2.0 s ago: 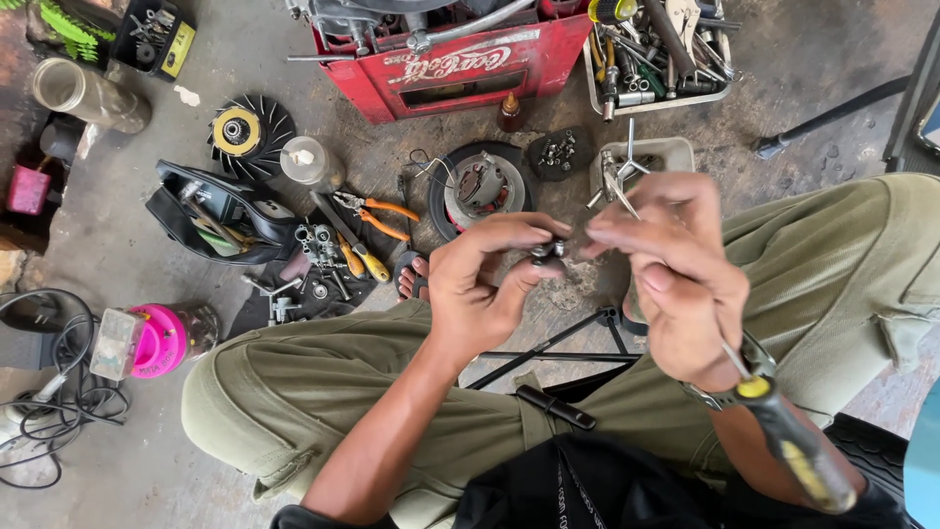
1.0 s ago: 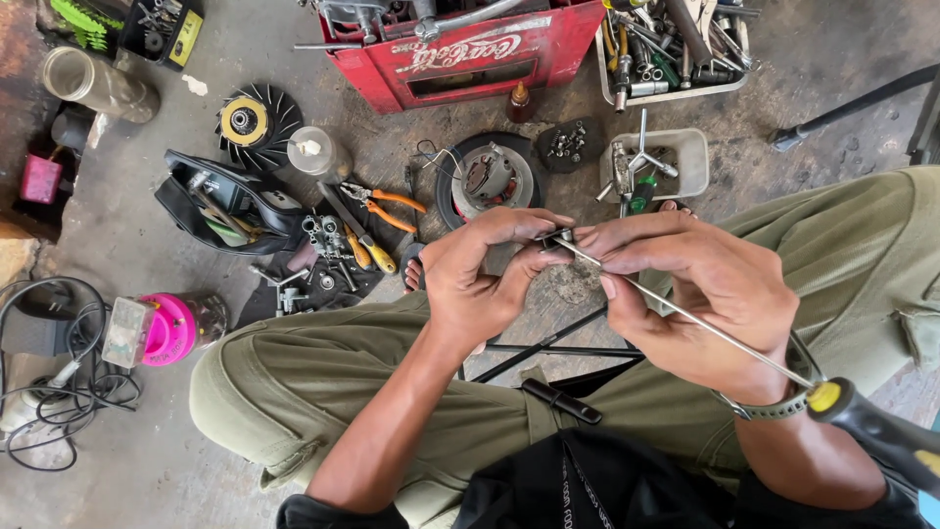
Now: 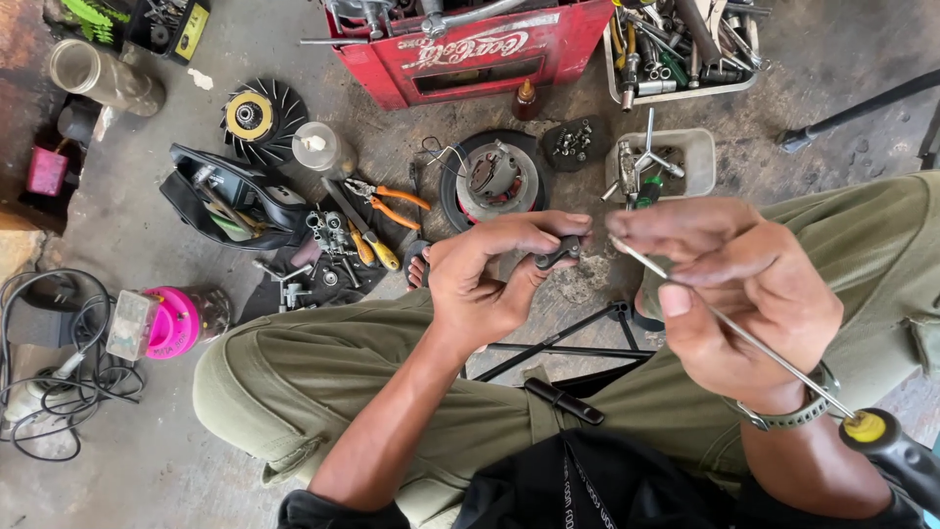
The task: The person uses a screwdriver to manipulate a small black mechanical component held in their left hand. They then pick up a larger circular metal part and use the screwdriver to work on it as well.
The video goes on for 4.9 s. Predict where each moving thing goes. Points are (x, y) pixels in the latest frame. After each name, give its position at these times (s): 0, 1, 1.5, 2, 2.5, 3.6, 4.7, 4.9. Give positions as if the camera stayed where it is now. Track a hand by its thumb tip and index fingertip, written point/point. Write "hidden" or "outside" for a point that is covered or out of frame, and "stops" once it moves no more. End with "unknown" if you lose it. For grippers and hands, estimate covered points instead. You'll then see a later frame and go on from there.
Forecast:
long screwdriver with black and yellow handle: (815, 386) (774, 415) (767, 420) (767, 425) (795, 410) (800, 381) (851, 343) (844, 326)
small black metal rocker arm: (560, 251) (560, 253) (561, 256) (556, 253) (556, 254) (568, 256) (591, 257) (587, 267)
left hand: (548, 259)/(552, 247) (539, 247)/(559, 240) (539, 247)/(559, 240) (535, 244)/(555, 241) (537, 242)/(554, 239) (538, 242)/(570, 244) (558, 259)/(584, 256) (566, 262)/(583, 256)
right hand: (672, 290)/(695, 279) (617, 296)/(647, 299) (598, 301)/(624, 306) (607, 305)/(634, 307) (612, 299)/(636, 303) (611, 282)/(645, 290) (684, 283)/(655, 255) (673, 278)/(649, 257)

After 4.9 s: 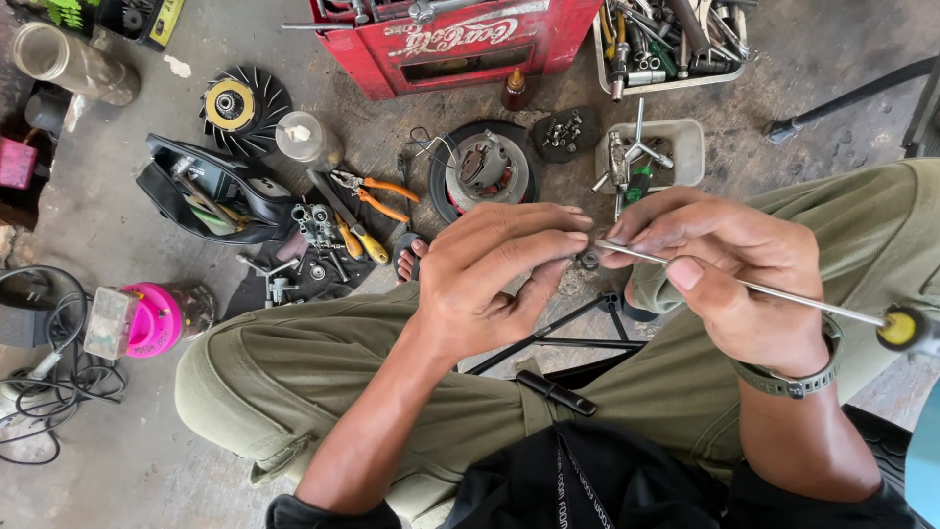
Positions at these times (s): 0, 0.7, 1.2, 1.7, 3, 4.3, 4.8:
long screwdriver with black and yellow handle: (848, 313) (847, 331) (854, 365) (822, 392) (822, 368) (869, 130) (666, 100)
small black metal rocker arm: (587, 256) (585, 258) (580, 245) (577, 243) (559, 223) (540, 246) (555, 223)
left hand: (565, 251)/(583, 244) (574, 259)/(577, 237) (570, 251)/(580, 231) (578, 249)/(578, 227) (560, 236)/(552, 210) (548, 211)/(552, 246) (552, 199)/(567, 196)
right hand: (674, 267)/(649, 245) (650, 269)/(631, 255) (654, 281)/(641, 279) (635, 275)/(624, 266) (653, 257)/(641, 246) (720, 106)/(676, 121) (652, 165)/(618, 165)

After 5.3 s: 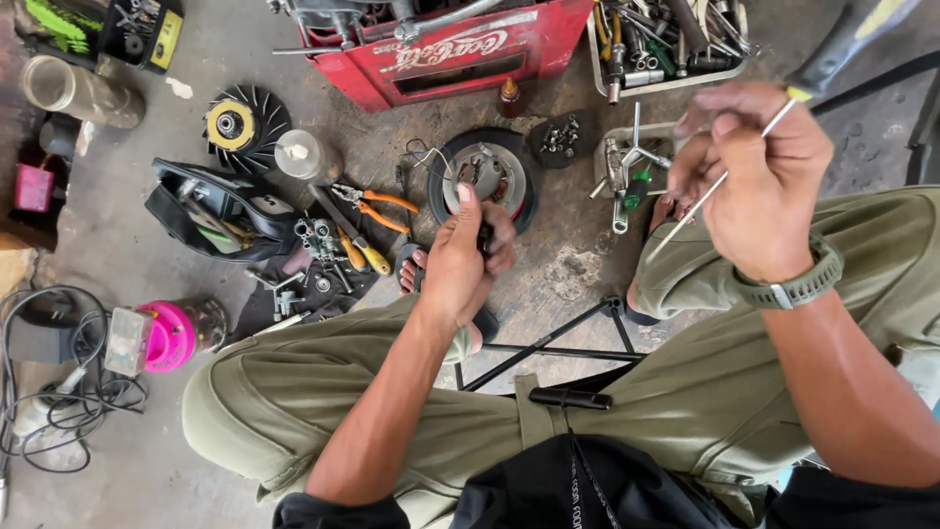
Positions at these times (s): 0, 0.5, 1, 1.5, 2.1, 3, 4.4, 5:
long screwdriver with black and yellow handle: (783, 112) (651, 176) (618, 240) (616, 244) (674, 216) (780, 299) (759, 102) (607, 71)
small black metal rocker arm: (485, 237) (496, 238) (537, 259) (539, 254) (522, 262) (525, 267) (470, 190) (407, 153)
left hand: (466, 189)/(500, 235) (471, 216)/(534, 196) (533, 271)/(531, 240) (536, 258)/(527, 241) (531, 284)/(508, 252) (522, 278)/(513, 253) (485, 205)/(460, 197) (420, 155)/(399, 159)
right hand: (723, 118)/(702, 109) (611, 199)/(579, 196) (552, 270)/(553, 234) (556, 257)/(563, 247) (645, 237)/(607, 238) (622, 283)/(612, 260) (649, 90)/(693, 84) (585, 34)/(595, 57)

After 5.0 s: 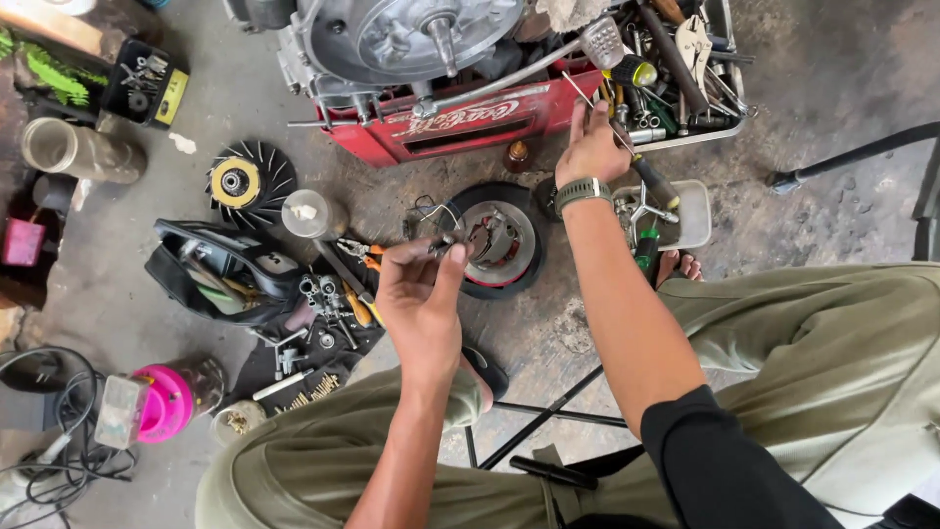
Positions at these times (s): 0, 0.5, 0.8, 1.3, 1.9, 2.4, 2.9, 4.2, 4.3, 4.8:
long screwdriver with black and yellow handle: (624, 143) (614, 149) (645, 170) (896, 245) outside outside outside (712, 373) (718, 364) (758, 348)
small black metal rocker arm: (445, 247) (452, 243) (469, 244) (518, 339) (510, 401) (510, 383) (516, 350) (496, 271) (500, 279) (503, 323)
left hand: (458, 250)/(436, 252) (464, 248)/(443, 248) (480, 251)/(458, 248) (520, 350)/(505, 327) (504, 405)/(497, 381) (505, 388)/(491, 369) (512, 359)/(498, 337) (500, 280)/(483, 266) (505, 286)/(486, 270) (508, 327)/(497, 307)
right hand: (603, 109)/(611, 128) (592, 110)/(601, 128) (626, 135)/(637, 153) (816, 225)/(869, 199) (696, 451)/(648, 429) (600, 467)/(591, 463) (598, 471)/(622, 496) (596, 319)/(602, 311) (602, 312)/(613, 311) (635, 314)/(649, 301)

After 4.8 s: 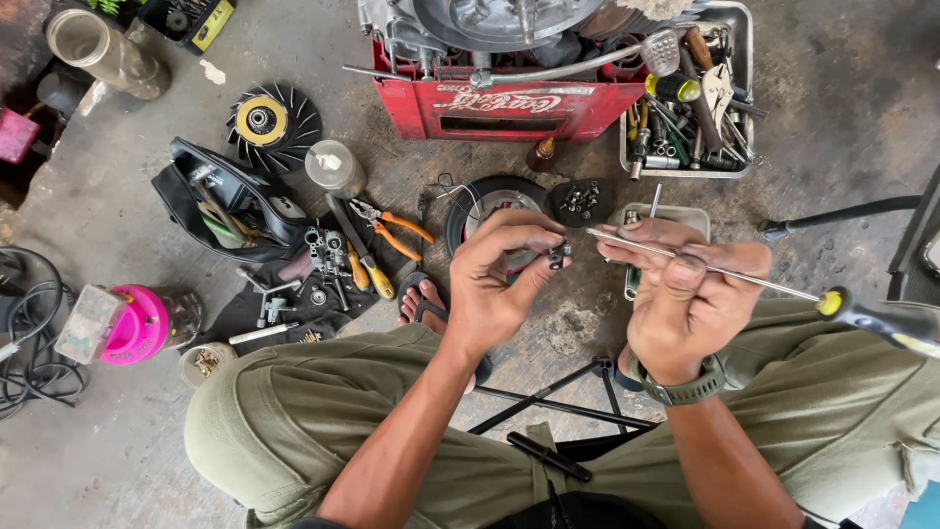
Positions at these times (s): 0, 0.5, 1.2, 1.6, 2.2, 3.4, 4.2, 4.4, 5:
long screwdriver with black and yellow handle: (801, 294) (779, 255) (767, 233) (764, 237) (796, 270) (742, 274) (760, 293) (765, 296) (747, 311)
small black metal rocker arm: (560, 254) (560, 272) (566, 269) (569, 277) (573, 280) (554, 270) (552, 289) (553, 288) (545, 272)
left hand: (563, 258)/(556, 238) (561, 275)/(557, 258) (573, 274)/(561, 252) (572, 281)/(567, 258) (576, 285)/(571, 263) (570, 286)/(550, 262) (567, 299)/(554, 275) (570, 299)/(556, 276) (562, 292)/(543, 270)
right hand: (690, 257)/(700, 251) (669, 254)/(694, 244) (667, 243)/(686, 235) (656, 253)/(680, 243) (660, 270)/(696, 262) (643, 275)/(670, 266) (641, 286)/(675, 282) (645, 285)/(681, 281) (625, 284)/(663, 285)

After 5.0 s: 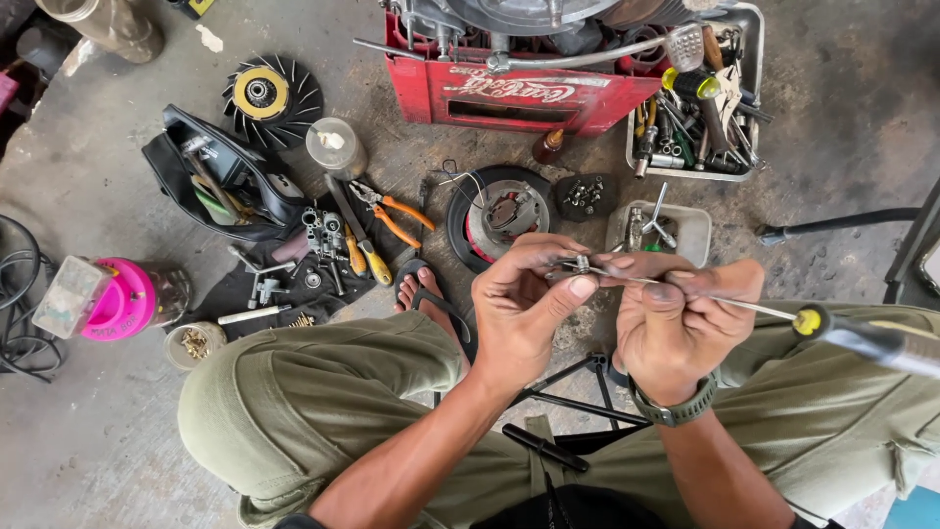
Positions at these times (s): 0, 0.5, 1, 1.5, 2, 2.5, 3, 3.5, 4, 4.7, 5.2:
long screwdriver with black and yellow handle: (781, 314) (837, 274) (828, 257) (858, 291) (831, 254) (815, 255) (837, 271) (824, 279) (820, 276) (889, 278) (851, 272)
small black metal rocker arm: (573, 264) (589, 280) (596, 286) (599, 286) (600, 288) (600, 290) (600, 287) (601, 290) (603, 290) (600, 290) (601, 303)
left hand: (590, 286)/(571, 262) (600, 287)/(591, 266) (592, 284)/(596, 270) (592, 283)/(599, 267) (593, 284)/(598, 267) (592, 282)/(600, 272) (590, 281)/(599, 271) (591, 280)/(601, 274) (593, 279)/(604, 275) (586, 279)/(596, 276) (590, 284)/(605, 287)
right hand: (654, 281)/(694, 284) (720, 265)/(739, 257) (703, 265)/(721, 251) (696, 280)/(736, 274) (700, 264)/(722, 253) (683, 270)/(701, 257) (686, 278)/(710, 264) (666, 278)/(696, 273) (663, 277)/(690, 272) (731, 261)/(756, 259) (710, 286)/(736, 275)

